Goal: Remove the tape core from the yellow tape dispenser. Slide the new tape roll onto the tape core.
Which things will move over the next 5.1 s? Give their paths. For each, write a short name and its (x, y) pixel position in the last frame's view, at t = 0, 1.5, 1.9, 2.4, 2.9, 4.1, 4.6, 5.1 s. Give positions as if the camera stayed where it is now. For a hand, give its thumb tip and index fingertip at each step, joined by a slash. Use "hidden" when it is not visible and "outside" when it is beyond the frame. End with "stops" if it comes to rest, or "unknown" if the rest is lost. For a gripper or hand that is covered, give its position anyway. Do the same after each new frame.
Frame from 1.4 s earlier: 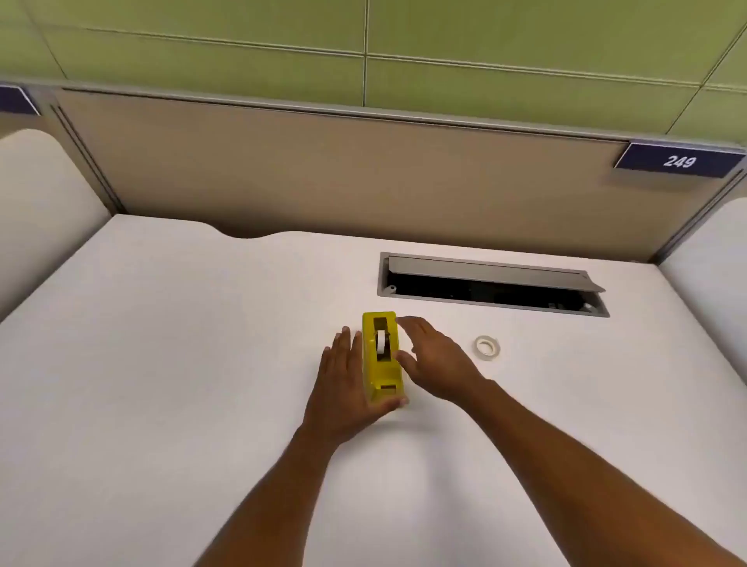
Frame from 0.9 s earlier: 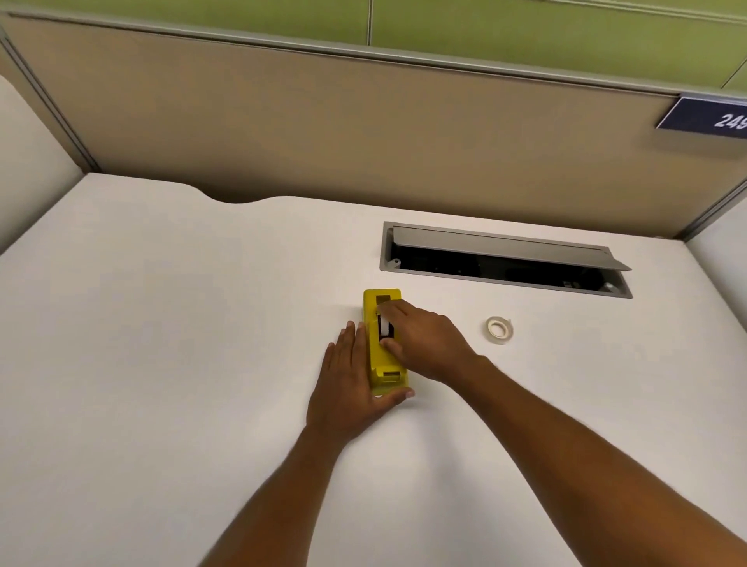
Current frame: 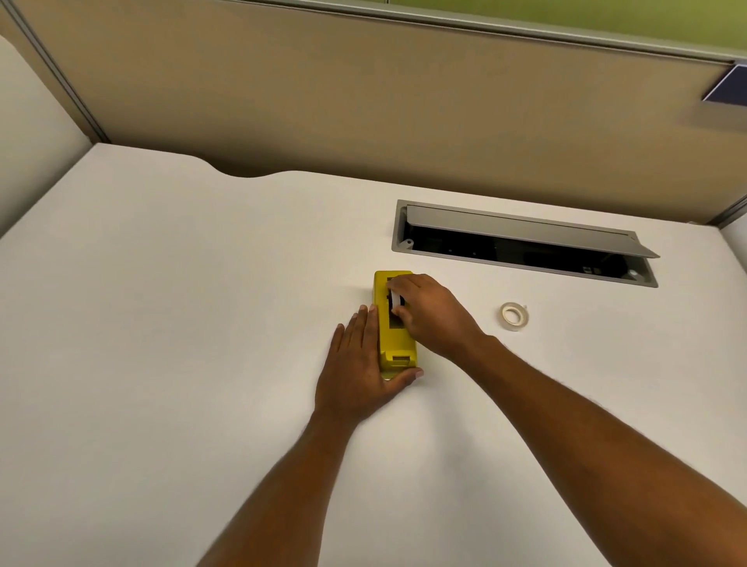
thin white tape roll: (396, 302) (496, 296) (531, 301) (501, 303) (480, 301) stops
black plastic tape core: (400, 303) (507, 302) (546, 300) (585, 315) (653, 385) (504, 283) (481, 280) (485, 262)
cream tape roll: (512, 316) (512, 316) (512, 316) (512, 316) (512, 316) (512, 314) (514, 297) (493, 262)
left hand: (418, 368)/(377, 307) (498, 297)/(496, 291) (526, 291)/(538, 289) (520, 303)/(482, 277) (490, 305)/(471, 271) (502, 266)/(501, 269) (480, 282)/(476, 270) (478, 265)/(474, 248)
right hand: (392, 305)/(389, 281) (495, 313)/(494, 273) (540, 301)/(539, 287) (580, 320)/(578, 310) (648, 389)/(650, 378) (512, 326)/(521, 301) (511, 300)/(520, 284) (499, 255)/(498, 244)

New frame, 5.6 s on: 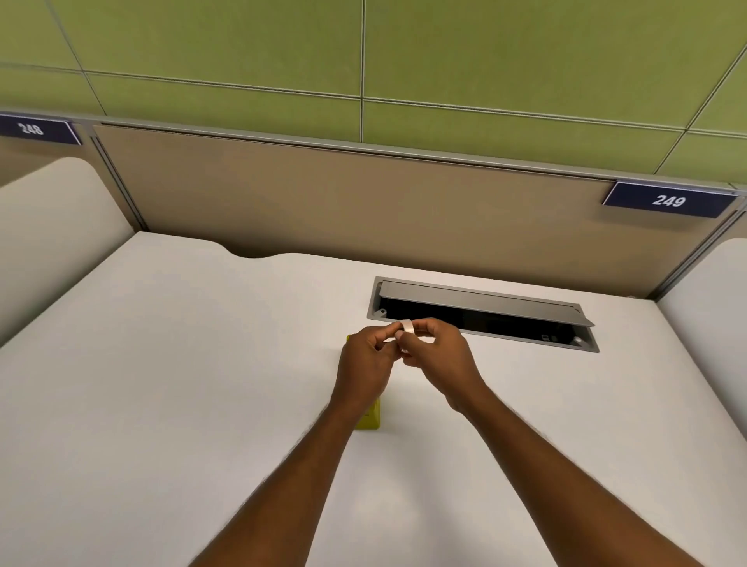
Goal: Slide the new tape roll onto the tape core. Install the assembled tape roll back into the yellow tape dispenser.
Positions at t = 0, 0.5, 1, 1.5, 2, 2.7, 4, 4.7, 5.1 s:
black plastic tape core: (405, 332) (371, 344) (365, 351) (359, 349) hidden hidden (360, 366) stops
cream tape roll: (406, 329) (374, 342) (365, 349) (357, 347) (357, 349) hidden (360, 362) stops
left hand: (398, 340)/(400, 324) (338, 365)/(330, 341) (374, 415)/(337, 350) (379, 419)/(343, 361) (375, 412)/(344, 364) (377, 411)/(344, 364) (357, 370)/(353, 343) stops
right hand: (401, 332)/(400, 328) (372, 344)/(366, 353) (364, 344)/(368, 349) (359, 346)/(363, 347) (359, 347)/(362, 348) (361, 348)/(363, 357) (359, 361)/(361, 349) (356, 351)/(361, 352) (357, 347)/(359, 350)

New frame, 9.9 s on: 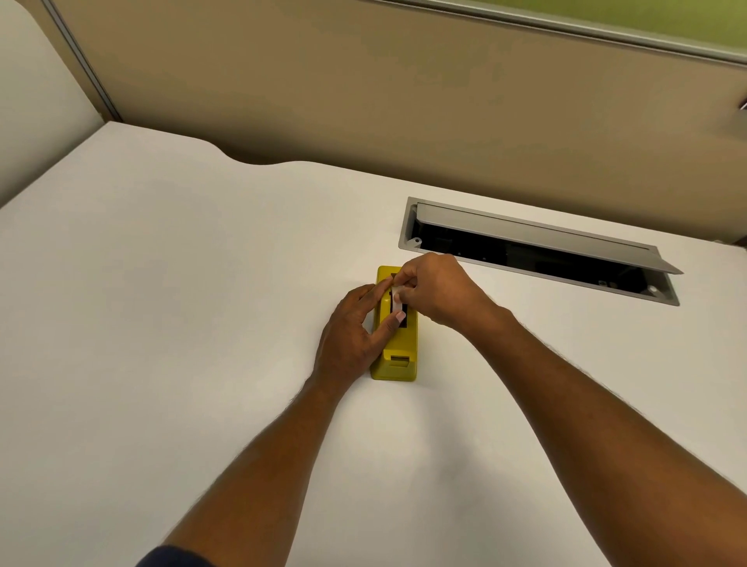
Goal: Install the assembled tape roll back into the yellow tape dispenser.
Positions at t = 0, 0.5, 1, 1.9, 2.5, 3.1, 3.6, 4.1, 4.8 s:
right hand: (395, 287)/(394, 282) (402, 279)/(397, 286) (400, 272)/(398, 277) (398, 271)/(397, 274) (401, 269)/(402, 272) (392, 278)/(388, 272) (401, 271)/(394, 263) (398, 267)/(391, 261) (387, 299)/(386, 265)

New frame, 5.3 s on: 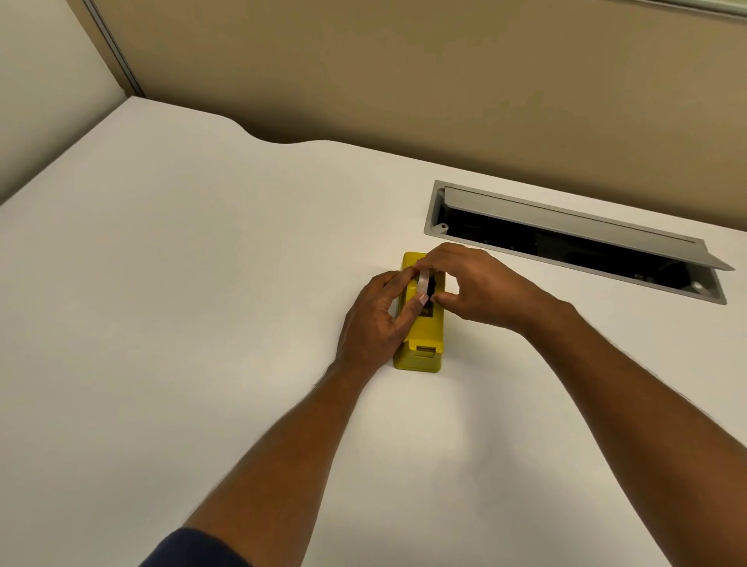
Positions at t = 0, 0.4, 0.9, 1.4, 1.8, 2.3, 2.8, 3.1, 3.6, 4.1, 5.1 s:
right hand: (427, 297)/(415, 269) (421, 300)/(413, 269) (424, 281)/(419, 269) (429, 260)/(426, 262) (430, 257)/(426, 259) (412, 269)/(424, 262) (425, 261)/(423, 247) (428, 257)/(417, 242) (428, 247)/(413, 235) (429, 242)/(416, 229) (436, 269)/(425, 250)

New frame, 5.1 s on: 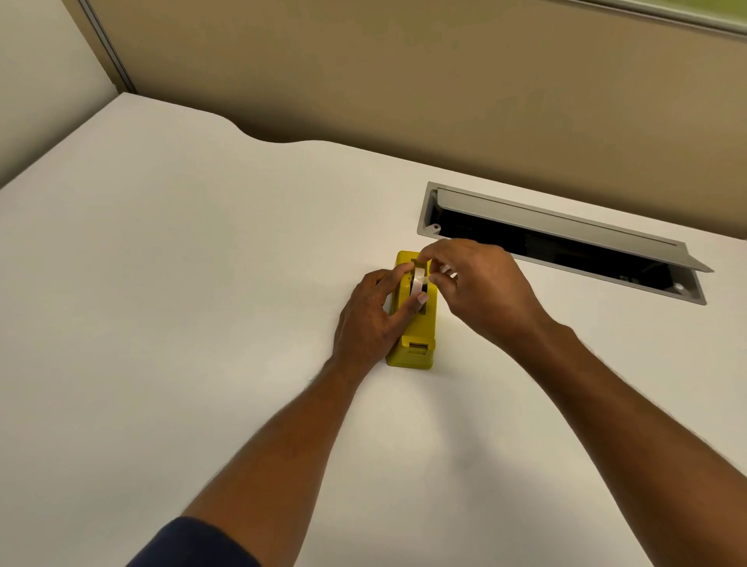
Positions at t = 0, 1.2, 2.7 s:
right hand: (429, 267)/(419, 249) (415, 350)/(410, 325) (416, 376)/(409, 331)

